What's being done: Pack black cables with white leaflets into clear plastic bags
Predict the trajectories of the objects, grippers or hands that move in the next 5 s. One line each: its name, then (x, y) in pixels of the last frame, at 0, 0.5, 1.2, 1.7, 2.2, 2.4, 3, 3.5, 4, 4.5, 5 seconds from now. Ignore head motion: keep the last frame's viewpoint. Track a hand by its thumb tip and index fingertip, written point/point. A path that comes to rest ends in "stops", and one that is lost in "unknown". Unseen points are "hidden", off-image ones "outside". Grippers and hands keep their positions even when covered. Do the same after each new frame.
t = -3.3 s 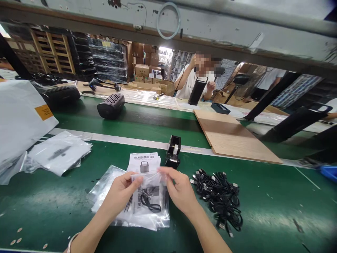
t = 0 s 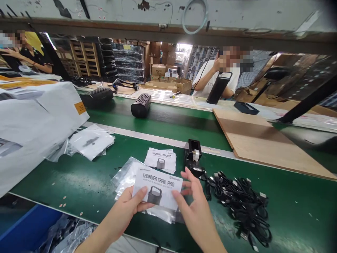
white leaflet: (157, 188) (202, 200) (198, 201) (201, 202) (201, 202) (197, 200) (191, 218) (160, 185) (156, 182) (161, 188) (160, 192)
clear plastic bag: (132, 184) (149, 185) (151, 185) (151, 185) (152, 185) (151, 185) (151, 186) (156, 185) (154, 184) (156, 187) (156, 188)
coiled black cable: hidden hidden hidden hidden hidden hidden hidden hidden (196, 198) (176, 193) (160, 189)
left hand: (148, 185)/(153, 182) (170, 198)/(164, 195) (165, 189)/(164, 196) (162, 187)/(162, 192) (169, 190)/(169, 199) (170, 192)/(170, 199) (170, 199)/(171, 204) (172, 197)/(171, 204) (173, 194)/(170, 201) (169, 192)/(169, 197) (168, 187)/(166, 192)
right hand: (174, 192)/(179, 171) (214, 206)/(209, 203) (211, 208)/(205, 206) (214, 210)/(209, 213) (214, 210)/(208, 209) (210, 208)/(204, 207) (207, 223)/(198, 234) (193, 188)/(192, 190) (199, 205)/(193, 210) (191, 199)/(184, 193) (171, 196)/(168, 213)

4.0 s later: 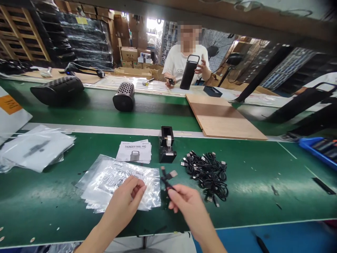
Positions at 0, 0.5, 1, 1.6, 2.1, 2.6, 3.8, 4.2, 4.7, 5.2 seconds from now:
white leaflet: (126, 179) (130, 184) (127, 188) (107, 216) (125, 193) (128, 194) (134, 174) (139, 174) hidden hidden
clear plastic bag: (124, 181) (125, 184) (123, 186) (104, 214) (126, 191) (124, 192) (134, 174) (138, 176) hidden hidden
coiled black cable: (168, 183) (149, 184) (128, 185) (88, 229) (120, 191) (123, 191) (135, 178) (136, 188) hidden hidden
left hand: (145, 186)/(144, 193) (140, 185)/(141, 190) (137, 181)/(136, 186) (83, 188)/(119, 157) (114, 167)/(120, 168) (124, 172)/(128, 172) (129, 163)/(132, 164) (134, 173)/(133, 182) unknown
right hand: (170, 189)/(166, 194) (163, 185)/(157, 181) (139, 190)/(138, 207) (106, 214)/(111, 202) (148, 172)/(142, 149) (148, 168)/(140, 169) (167, 164)/(168, 172) (139, 172)/(150, 187) (148, 175)/(146, 179) (132, 160)/(135, 156)

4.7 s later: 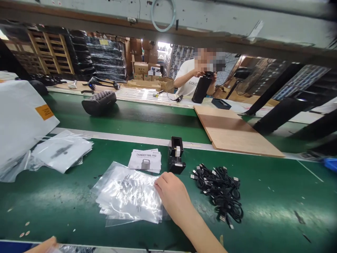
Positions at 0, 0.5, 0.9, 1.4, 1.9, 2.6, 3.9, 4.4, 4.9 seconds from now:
white leaflet: (145, 161) (142, 160) (133, 180) (182, 196) (191, 201) (185, 195) (184, 201) (177, 195) (165, 211)
clear plastic bag: (132, 193) (132, 193) (132, 193) (135, 190) (140, 189) (141, 189) (137, 188) stops
right hand: (160, 185)/(158, 188) (143, 168)/(146, 164) (138, 186)/(136, 187) (192, 195)/(187, 188) (204, 200)/(198, 191) (195, 198)/(190, 191) (193, 203)/(189, 196) (187, 199)/(184, 193) (176, 209)/(171, 211)

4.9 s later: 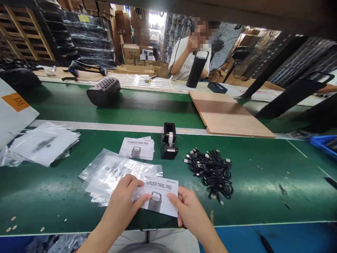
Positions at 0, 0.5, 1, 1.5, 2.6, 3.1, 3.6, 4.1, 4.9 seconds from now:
white leaflet: (157, 195) (139, 184) (131, 174) (129, 175) (121, 185) (102, 193) (131, 190) (141, 190) (143, 195)
clear plastic bag: (124, 177) (128, 178) (126, 176) (124, 176) (121, 186) (103, 194) (132, 187) (138, 187) (141, 193)
coiled black cable: hidden hidden hidden (150, 188) (122, 173) (90, 187) (120, 183) (132, 193) (131, 196)
left hand: (146, 191)/(143, 187) (145, 188)/(146, 192) (142, 182)/(140, 186) (140, 179)/(139, 185) (119, 162)/(120, 169) (93, 167)/(119, 150) (121, 163)/(124, 168) (127, 164)/(131, 170) (121, 158)/(133, 158)
right hand: (167, 193)/(164, 195) (149, 189)/(153, 191) (194, 159)/(199, 164) (158, 189)/(152, 189) (119, 172)/(120, 178) (97, 173)/(105, 176) (142, 194)/(148, 152) (150, 160)/(145, 167) (163, 173)/(147, 175)

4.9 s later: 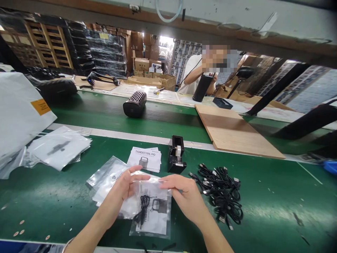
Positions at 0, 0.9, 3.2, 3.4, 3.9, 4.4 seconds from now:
white leaflet: (154, 211) (151, 201) hidden hidden hidden hidden
clear plastic bag: (151, 208) (149, 200) hidden hidden hidden hidden
coiled black cable: (142, 210) (140, 204) hidden hidden hidden hidden
white leaflet: (144, 160) (144, 160) (143, 159) (135, 174) (178, 195) (171, 197)
clear plastic bag: hidden hidden (131, 200) (131, 200) (132, 191) (132, 190)
left hand: (135, 170)/(143, 169) (145, 178)/(145, 183) (120, 175)/(130, 174) (133, 176)/(136, 170) (141, 194)/(136, 194) (139, 190)/(138, 200)
right hand: (173, 188)/(158, 189) (179, 164)/(178, 171) (154, 166)/(150, 165) (148, 188)/(145, 175) (190, 204)/(189, 208) (183, 208)/(182, 218)

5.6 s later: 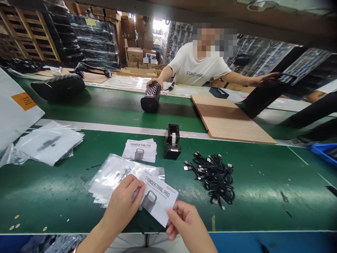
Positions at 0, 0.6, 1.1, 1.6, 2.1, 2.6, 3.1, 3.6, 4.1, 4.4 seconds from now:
white leaflet: (156, 198) (138, 173) (137, 174) (137, 179) (130, 174) (137, 197) (141, 187) (145, 178) stops
clear plastic bag: (128, 181) (136, 178) (135, 179) (135, 181) (126, 183) (131, 202) (138, 192) (144, 183) stops
coiled black cable: hidden hidden (166, 185) (158, 174) (125, 173) (130, 204) (134, 191) (142, 186) (143, 185) (145, 183)
left hand: (143, 185)/(144, 189) (149, 179)/(146, 188) (152, 179)/(149, 186) (148, 174)/(146, 181) (119, 156)/(122, 164) (129, 167)/(134, 170) (135, 168)/(138, 168) (140, 165)/(143, 168) (139, 164)/(141, 167) (142, 166)/(142, 171)
right hand: (165, 205)/(167, 217) (189, 171)/(180, 160) (177, 172)/(175, 172) (170, 172)/(169, 175) (129, 173)/(131, 174) (142, 182)/(143, 186) (156, 165)/(150, 167) (181, 144)/(179, 142) (171, 153)/(171, 160) (158, 166)/(160, 174)

